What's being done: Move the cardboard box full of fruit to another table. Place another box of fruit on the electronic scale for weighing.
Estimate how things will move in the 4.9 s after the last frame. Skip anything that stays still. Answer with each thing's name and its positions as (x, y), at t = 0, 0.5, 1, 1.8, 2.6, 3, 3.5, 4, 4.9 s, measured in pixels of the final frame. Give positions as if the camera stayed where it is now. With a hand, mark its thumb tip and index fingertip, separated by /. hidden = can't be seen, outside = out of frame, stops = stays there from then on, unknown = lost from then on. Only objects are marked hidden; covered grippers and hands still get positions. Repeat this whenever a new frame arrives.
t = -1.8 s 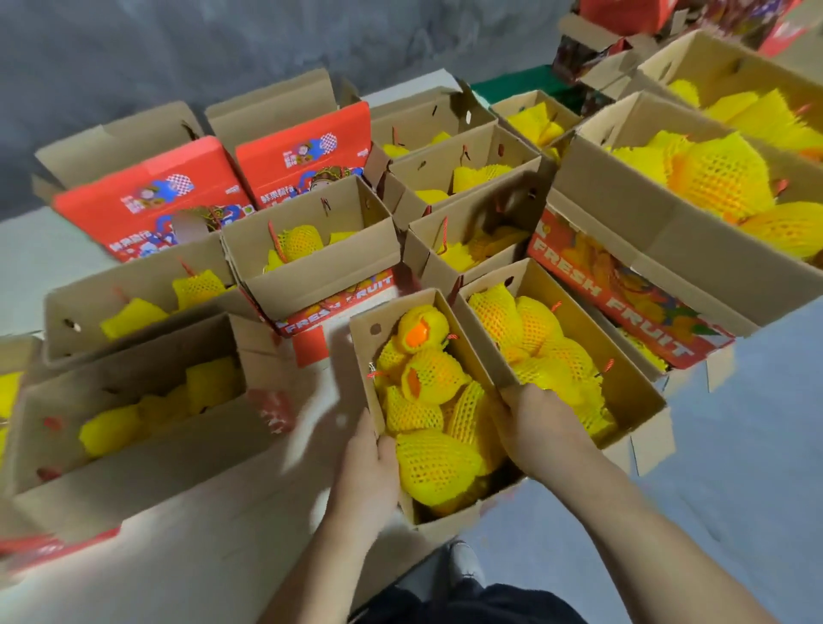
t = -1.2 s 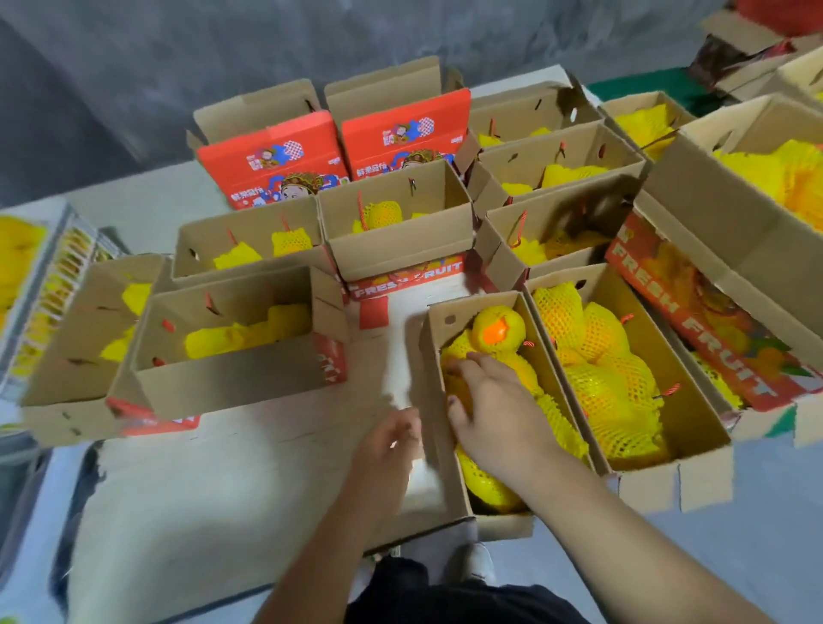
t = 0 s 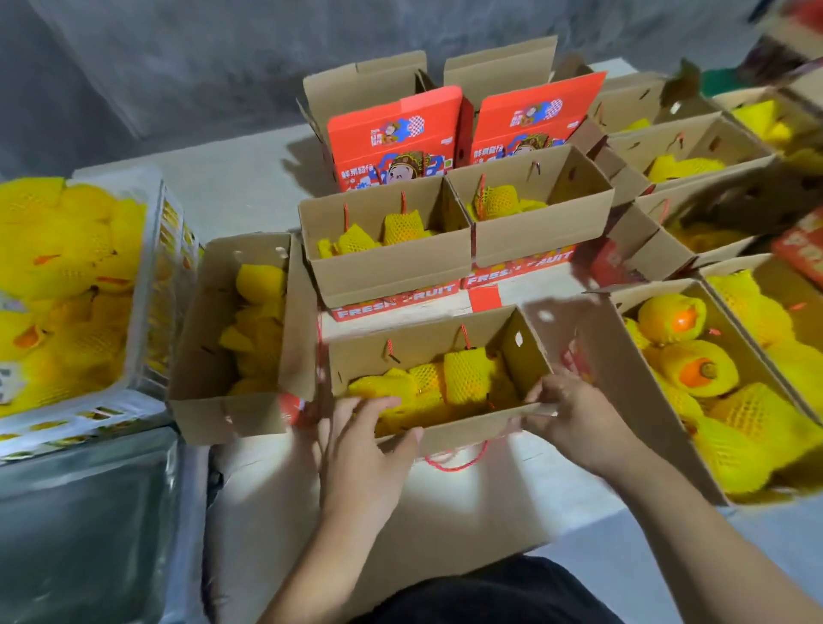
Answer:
open cardboard fruit box: (435, 383) (444, 409) (440, 460) outside outside outside outside stops
left hand: (413, 427)/(404, 406) (348, 431)/(332, 398) (344, 524)/(316, 490) outside outside outside outside outside outside
right hand: (511, 421)/(524, 401) (545, 388)/(534, 378) (544, 418)/(574, 386) (356, 546)/(373, 556) (10, 540)/(8, 571) outside outside outside outside

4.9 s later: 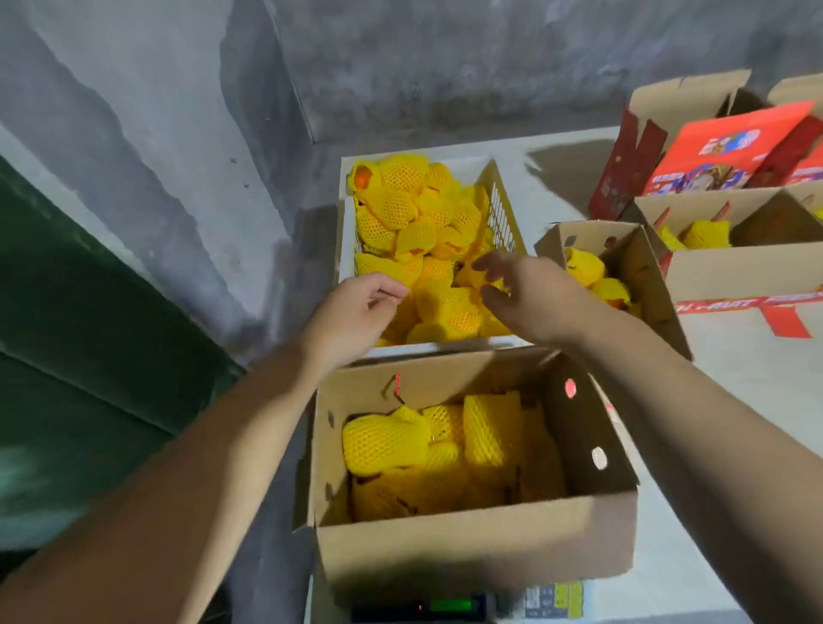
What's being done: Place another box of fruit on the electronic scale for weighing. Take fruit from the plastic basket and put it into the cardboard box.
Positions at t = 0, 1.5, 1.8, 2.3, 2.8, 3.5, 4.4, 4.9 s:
fruit in yellow foam net: (392, 309) (403, 271) (396, 373) (381, 470) stops
fruit in yellow foam net: hidden (447, 263) (484, 339) (472, 468) (461, 470) stops
left hand: (391, 299)/(409, 292) (434, 249)/(419, 243) (421, 343)/(410, 321) (427, 617)/(435, 531) outside/(305, 608) (335, 557)/(352, 526) (402, 298)/(404, 278) (412, 329)/(394, 291)
right hand: (482, 288)/(473, 263) (441, 231)/(440, 244) (465, 307)/(468, 329) (467, 600)/(465, 505) (439, 567)/(442, 481) (381, 561)/(367, 508) (478, 282)/(464, 255) (479, 288)/(469, 271)

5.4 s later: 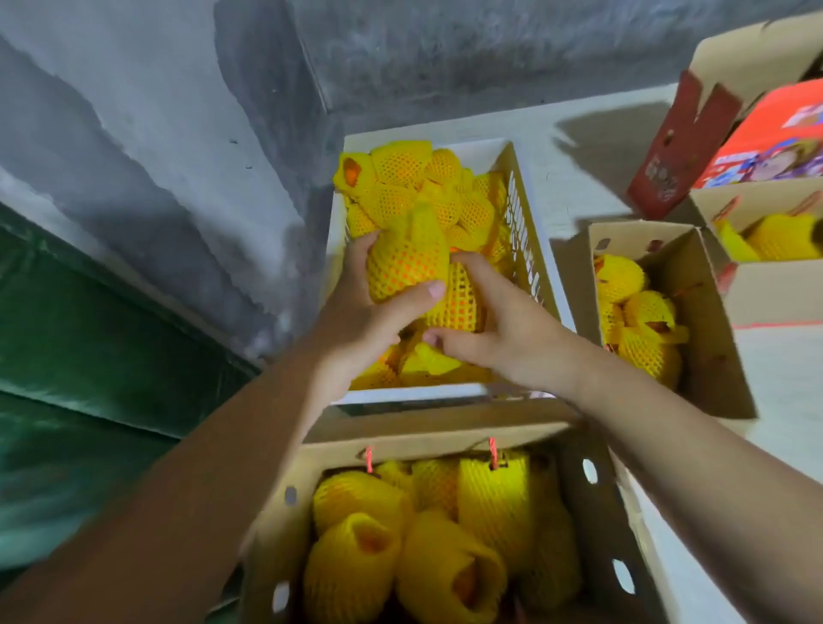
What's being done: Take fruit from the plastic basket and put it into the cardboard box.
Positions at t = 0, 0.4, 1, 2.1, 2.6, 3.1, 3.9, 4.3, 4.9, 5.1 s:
fruit in yellow foam net: (408, 257) (319, 454) outside (454, 500) stops
fruit in yellow foam net: (450, 306) (546, 478) (552, 580) stops
fruit in yellow foam net: hidden hidden hidden hidden hidden hidden (385, 337) (384, 337) (386, 337) (378, 315)
fruit in yellow foam net: hidden hidden hidden hidden hidden (402, 159) (402, 159) (405, 177) (400, 176) (407, 127)
left hand: (442, 282)/(395, 238) (266, 538)/(318, 452) outside outside outside (380, 317)/(398, 309) (383, 314)/(381, 321) (383, 318)/(382, 322) (384, 315)/(380, 323) (393, 308)/(390, 308)
right hand: (429, 337)/(438, 269) (469, 549)/(543, 438) outside outside outside (433, 365)/(422, 328) (357, 205)/(350, 159) (373, 217)/(372, 175) (383, 195)/(399, 154) (378, 134)/(407, 113)

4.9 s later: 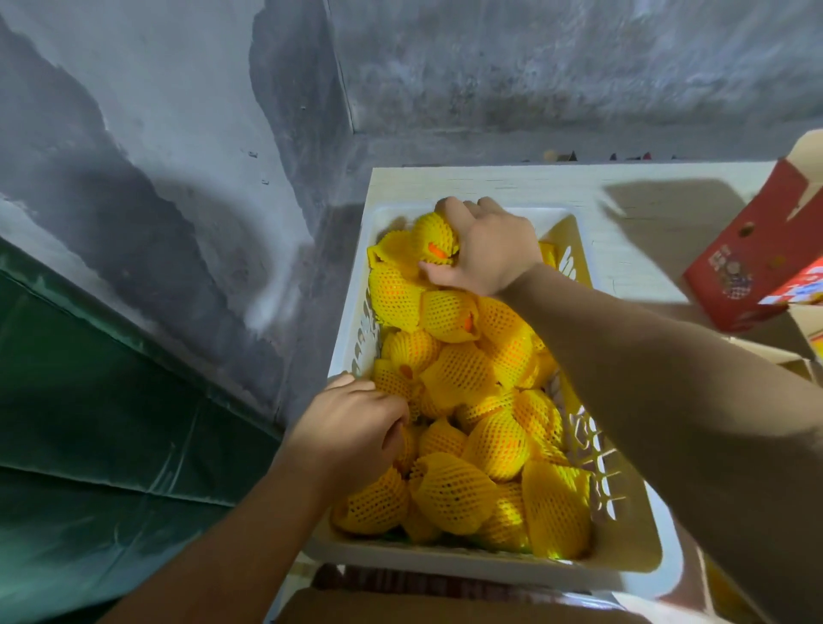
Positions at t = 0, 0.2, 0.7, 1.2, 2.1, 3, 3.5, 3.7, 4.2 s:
fruit in yellow foam net: (399, 440) (394, 410) (426, 485) outside outside stops
fruit in yellow foam net: (440, 239) (465, 195) (573, 492) outside hidden hidden hidden hidden outside
left hand: (402, 419)/(396, 428) (417, 419)/(410, 411) outside/(469, 550) unknown
right hand: (419, 264)/(444, 216) (433, 207)/(470, 182) unknown

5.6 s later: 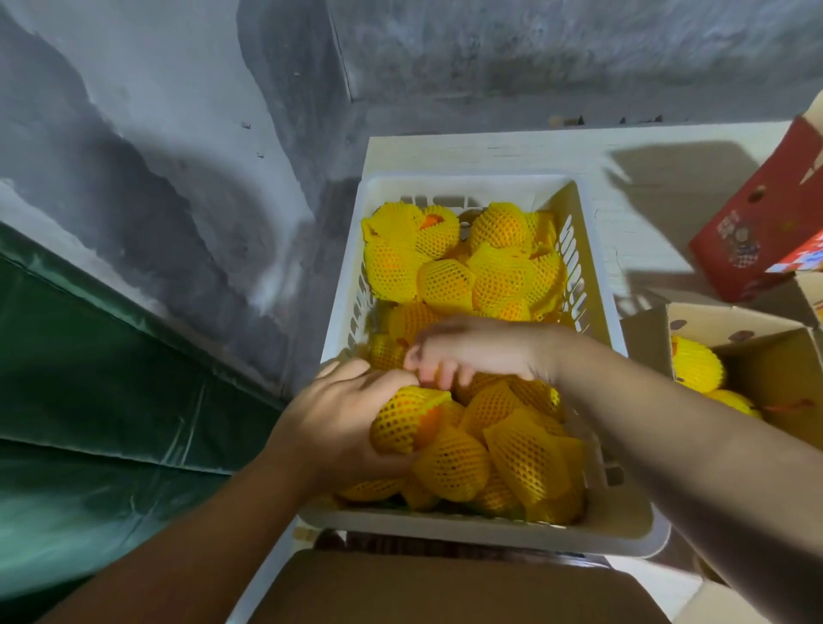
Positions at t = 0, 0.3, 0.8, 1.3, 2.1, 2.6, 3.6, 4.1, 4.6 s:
open cardboard fruit box: (463, 592) (463, 592) (463, 592) (463, 592) (463, 592) (463, 592) (463, 592) (463, 592) outside
fruit in yellow foam net: (409, 418) (403, 421) (409, 404) (377, 419) outside outside outside stops
fruit in yellow foam net: (502, 286) (486, 281) (504, 273) (622, 611) outside stops
left hand: (425, 448)/(408, 384) (428, 445)/(412, 390) (419, 437)/(415, 374) (379, 525)/(367, 403) unknown
right hand: (408, 352)/(406, 359) (461, 289)/(447, 267) (486, 316)/(517, 259) outside unknown

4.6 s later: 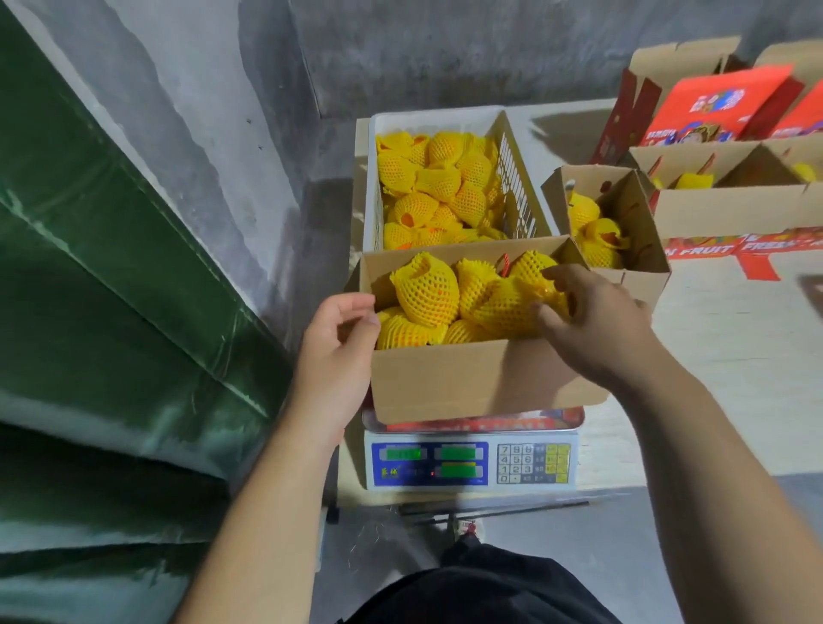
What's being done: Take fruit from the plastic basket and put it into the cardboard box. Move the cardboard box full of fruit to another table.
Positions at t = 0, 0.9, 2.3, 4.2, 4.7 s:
open cardboard fruit box: (478, 332) (482, 360) outside outside outside
left hand: (370, 312)/(375, 293) (372, 316)/(387, 298) outside outside unknown
right hand: (533, 303)/(545, 277) (610, 274)/(595, 285) outside outside outside

